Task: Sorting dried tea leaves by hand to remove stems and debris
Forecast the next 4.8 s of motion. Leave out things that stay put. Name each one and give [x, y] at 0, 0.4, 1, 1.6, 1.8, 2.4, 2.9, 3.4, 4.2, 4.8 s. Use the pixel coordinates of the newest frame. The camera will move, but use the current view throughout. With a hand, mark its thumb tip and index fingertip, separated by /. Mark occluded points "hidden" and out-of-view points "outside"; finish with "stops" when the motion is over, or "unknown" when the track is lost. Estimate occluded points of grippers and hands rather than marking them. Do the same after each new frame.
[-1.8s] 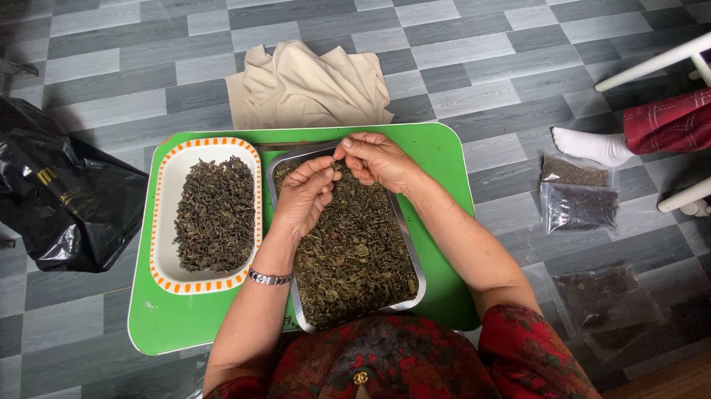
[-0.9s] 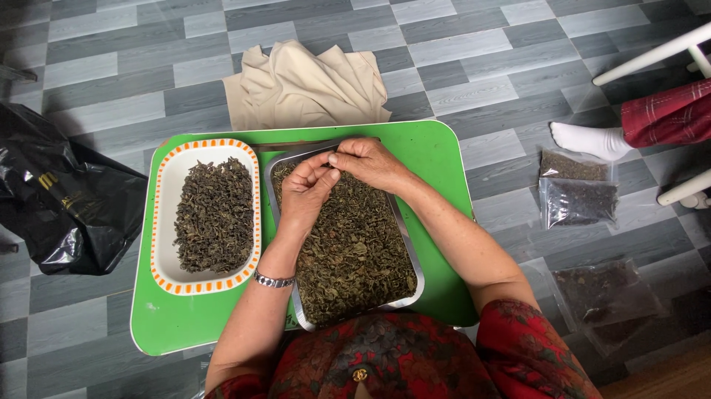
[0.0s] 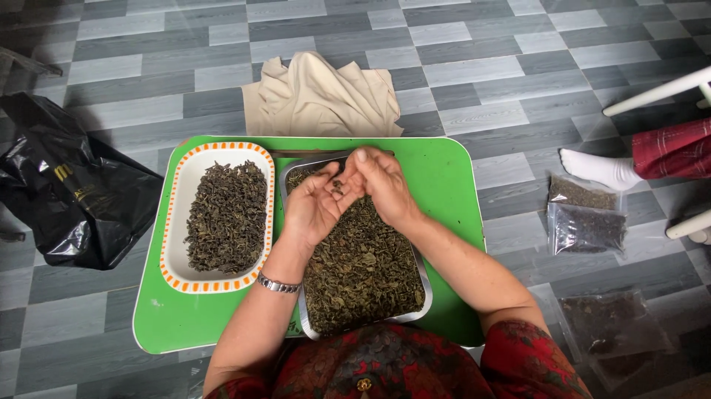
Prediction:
small clump of dried tea leaves: [337, 186] [343, 187] [329, 180] [277, 180] [224, 195] hidden hidden hidden hidden hidden
left hand: [323, 174]/[333, 167] [321, 169]/[338, 168] [293, 158]/[323, 146] [275, 184]/[263, 144] [224, 197]/[207, 161] [196, 220]/[210, 180] [202, 222]/[212, 178] [280, 205]/[259, 155] [145, 248]/[141, 241] [264, 263]/[255, 253]
right hand: [363, 149]/[346, 172] [336, 189]/[319, 175] [385, 132]/[389, 121] [388, 133]/[390, 138] [387, 134]/[391, 141] [387, 133]/[390, 142] [383, 136]/[389, 139] [383, 134]/[391, 143] [380, 139]/[393, 145] [380, 139]/[389, 149]

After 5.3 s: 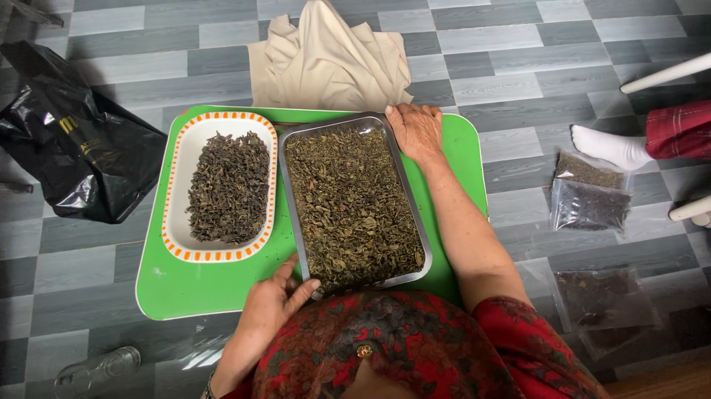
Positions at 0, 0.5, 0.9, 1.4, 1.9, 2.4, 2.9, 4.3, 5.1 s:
left hand: [313, 284]/[296, 259] [306, 271]/[286, 247] [296, 259]/[285, 235] [322, 188]/[303, 162] [361, 179]/[329, 135] [374, 177]/[339, 135] [278, 111]/[307, 106] [310, 125]/[309, 112] [311, 126]/[314, 115]
right hand: [389, 106]/[398, 120] [394, 104]/[397, 121] [394, 99]/[400, 126] [393, 102]/[399, 125] [392, 103]/[397, 124] [390, 103]/[396, 125] [391, 105]/[396, 112] [359, 134]/[356, 131] [364, 134]/[358, 132]

